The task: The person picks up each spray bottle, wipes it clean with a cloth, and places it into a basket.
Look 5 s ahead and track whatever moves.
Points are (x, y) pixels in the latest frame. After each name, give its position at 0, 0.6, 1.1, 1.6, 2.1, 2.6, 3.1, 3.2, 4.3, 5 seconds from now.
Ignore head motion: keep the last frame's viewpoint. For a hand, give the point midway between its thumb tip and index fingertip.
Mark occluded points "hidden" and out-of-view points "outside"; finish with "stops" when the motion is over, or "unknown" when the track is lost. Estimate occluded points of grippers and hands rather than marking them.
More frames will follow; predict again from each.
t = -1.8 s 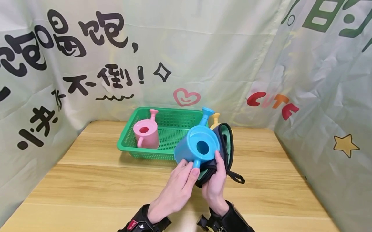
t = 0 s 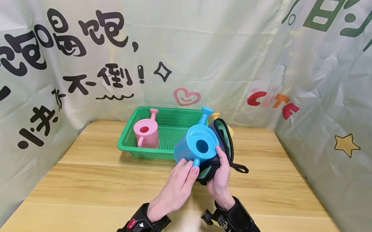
right hand: (218, 142) (216, 144) (216, 144) (215, 147) (214, 147) (213, 148) (213, 148) (214, 147) (216, 145) (216, 142)

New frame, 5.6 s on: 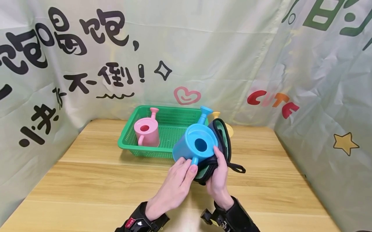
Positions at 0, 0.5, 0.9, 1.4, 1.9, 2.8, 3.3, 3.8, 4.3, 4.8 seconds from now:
left hand: (197, 172) (198, 173) (197, 173) (197, 173) (196, 173) (196, 173) (196, 173) (196, 173) (195, 171) (188, 165)
right hand: (215, 142) (216, 142) (215, 143) (214, 144) (213, 144) (213, 145) (213, 144) (215, 143) (218, 140) (222, 138)

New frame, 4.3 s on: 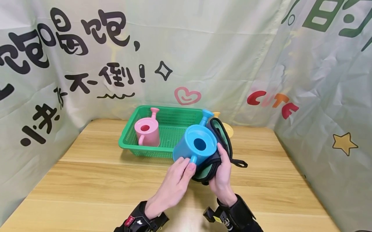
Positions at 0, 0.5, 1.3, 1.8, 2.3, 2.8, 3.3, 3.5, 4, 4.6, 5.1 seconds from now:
blue watering can: (196, 142) (192, 139) (185, 133) (176, 128) (172, 126) (172, 116) (169, 105) (172, 101) (176, 109) (171, 125) (171, 129)
gray and green cloth: (219, 145) (215, 148) (214, 146) (216, 146) (221, 144) (229, 141) (239, 139) (243, 138) (249, 138) (253, 137) (254, 138)
left hand: (196, 171) (188, 164) (178, 156) (168, 150) (155, 141) (157, 120) (161, 109) (162, 104) (166, 104) (171, 113) (175, 115)
right hand: (219, 140) (222, 137) (227, 136) (230, 135) (235, 134) (244, 131) (256, 130) (261, 129) (268, 128) (272, 128) (274, 129)

